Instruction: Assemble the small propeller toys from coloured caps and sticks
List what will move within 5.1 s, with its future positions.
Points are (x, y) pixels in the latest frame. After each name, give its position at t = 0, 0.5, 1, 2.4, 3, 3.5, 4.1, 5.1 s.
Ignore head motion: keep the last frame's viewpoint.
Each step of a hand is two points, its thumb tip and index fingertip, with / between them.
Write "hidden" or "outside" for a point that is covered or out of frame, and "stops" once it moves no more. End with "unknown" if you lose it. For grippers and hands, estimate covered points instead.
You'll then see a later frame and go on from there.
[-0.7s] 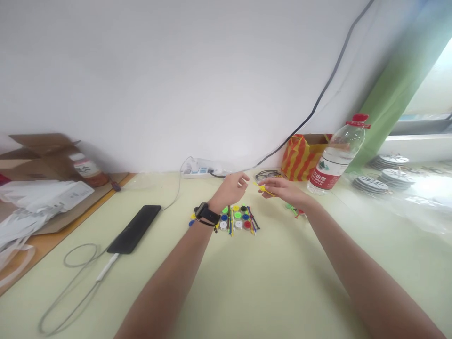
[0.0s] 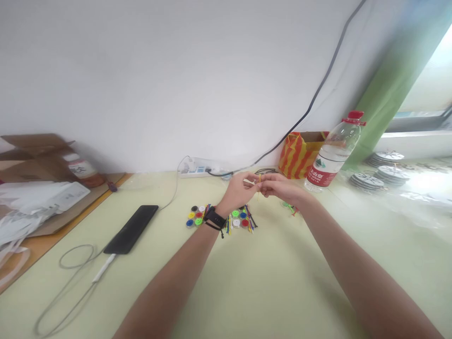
yellow cap: (257, 182) (258, 195) (258, 206) hidden hidden hidden (258, 207) (258, 207)
blue cap: hidden hidden hidden hidden hidden (292, 181) (260, 183) (267, 221)
yellow stick: (260, 181) (268, 196) (276, 209) stops
green stick: hidden hidden hidden (276, 188) (275, 205) stops
blue stick: hidden hidden hidden hidden hidden (291, 181) (261, 187) (276, 200)
left hand: (262, 186)/(261, 181) (268, 212)/(264, 209) (258, 211)/(259, 209) (275, 210)/(271, 208) (267, 211)/(270, 211) (267, 210)/(268, 207) (265, 189)/(267, 185) (268, 227)/(269, 224)
right hand: (260, 187)/(259, 188) (268, 198)/(269, 198) (286, 202)/(290, 199) (276, 192)/(275, 189) (291, 193)/(291, 192) (292, 186)/(291, 184) (264, 187)/(263, 184) (273, 203)/(274, 198)

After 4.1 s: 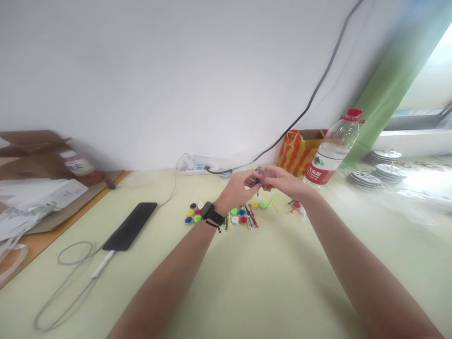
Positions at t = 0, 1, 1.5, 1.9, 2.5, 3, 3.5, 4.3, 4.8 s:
blue cap: (258, 180) (264, 218) (256, 210) stops
black cap: hidden hidden hidden (295, 199) (270, 184) (261, 187) (269, 214) (264, 210) (264, 210)
red cap: (297, 205) (297, 205) (297, 205) (297, 205) (297, 205) (297, 205) (297, 205) (297, 202) (276, 177)
blue stick: (258, 184) (274, 197) (271, 201) stops
black stick: (292, 202) hidden hidden (293, 201) (270, 187) (264, 175) (274, 196) stops
red stick: (295, 207) (295, 207) (295, 207) (295, 207) (295, 207) (295, 207) (295, 207) (298, 202) (276, 180)
left hand: (263, 186)/(265, 182) (265, 223)/(267, 220) (259, 215)/(264, 205) (258, 214)/(261, 205) (268, 188)/(271, 177) (265, 193)/(265, 192) (272, 223)/(274, 219) (258, 214)/(258, 205) (270, 186)/(273, 172)
right hand: (262, 184)/(261, 181) (271, 201)/(272, 195) (275, 198)/(268, 193) (301, 201)/(295, 199) (271, 186)/(270, 185) (268, 185)/(263, 181) (296, 200)/(288, 199) (298, 208)/(298, 203) (276, 180)/(277, 180)

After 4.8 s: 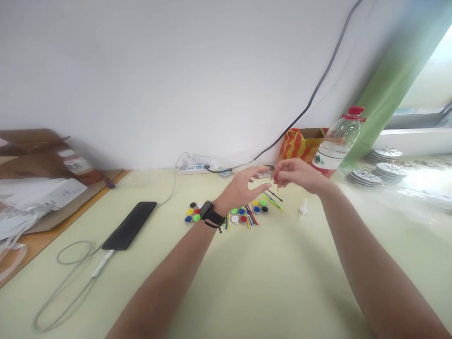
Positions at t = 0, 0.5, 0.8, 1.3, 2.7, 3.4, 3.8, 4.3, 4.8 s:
red cap: (276, 176) (277, 208) (277, 227) hidden (257, 217) stops
white cap: (304, 209) (304, 209) (304, 209) (304, 208) (265, 179) (263, 183) (277, 229) (268, 219) (267, 218)
red stick: (277, 179) (278, 197) (279, 204) (279, 208) stops
white stick: (304, 207) (304, 207) (304, 207) (304, 206) (263, 174) (262, 177) (275, 192) (274, 218) (274, 218)
left hand: (271, 185)/(273, 171) (272, 194)/(265, 195) (279, 237)/(279, 235) (280, 232)/(278, 232) (266, 184)/(271, 179) (265, 194)/(265, 193) (280, 235)/(279, 232) (272, 226)/(275, 216) (270, 220)/(271, 220)
right hand: (276, 179)/(277, 179) (270, 178)/(267, 180) (276, 195)/(275, 193) (305, 205)/(300, 203) (264, 181)/(265, 180) (265, 186)/(268, 186) (275, 193)/(275, 192) (275, 180)/(277, 186) (267, 202)/(263, 196)

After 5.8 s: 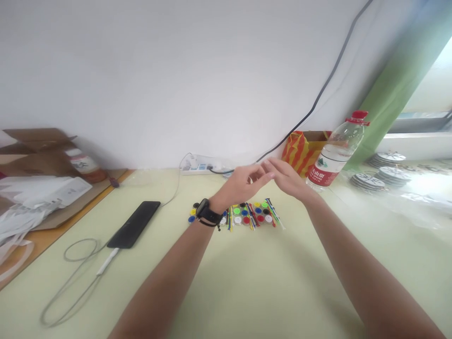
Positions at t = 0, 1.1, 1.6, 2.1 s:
left hand: (274, 176)/(267, 186) (281, 164)/(266, 182) unknown
right hand: (264, 163)/(266, 174) (241, 143)/(246, 167) (262, 131)/(246, 159) (282, 132)/(258, 159)

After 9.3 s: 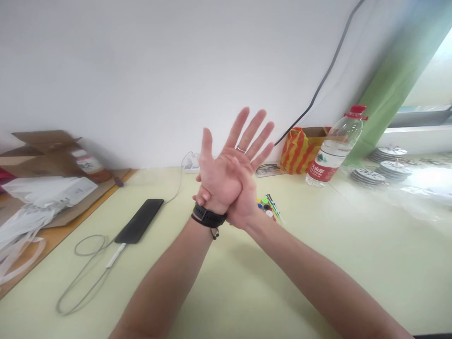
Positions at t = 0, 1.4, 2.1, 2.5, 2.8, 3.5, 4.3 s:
left hand: (233, 122)/(255, 113) (312, 204)/(287, 207) (313, 211)/(292, 206) (327, 219)/(293, 231) (305, 233)/(295, 235) (355, 261)/(365, 195) (305, 212)/(289, 217)
right hand: (236, 157)/(206, 167) (230, 176)/(236, 182) (230, 186)/(235, 185) (227, 180)/(238, 192) (226, 194)/(237, 193) (206, 192)/(210, 159) (220, 183)/(239, 185)

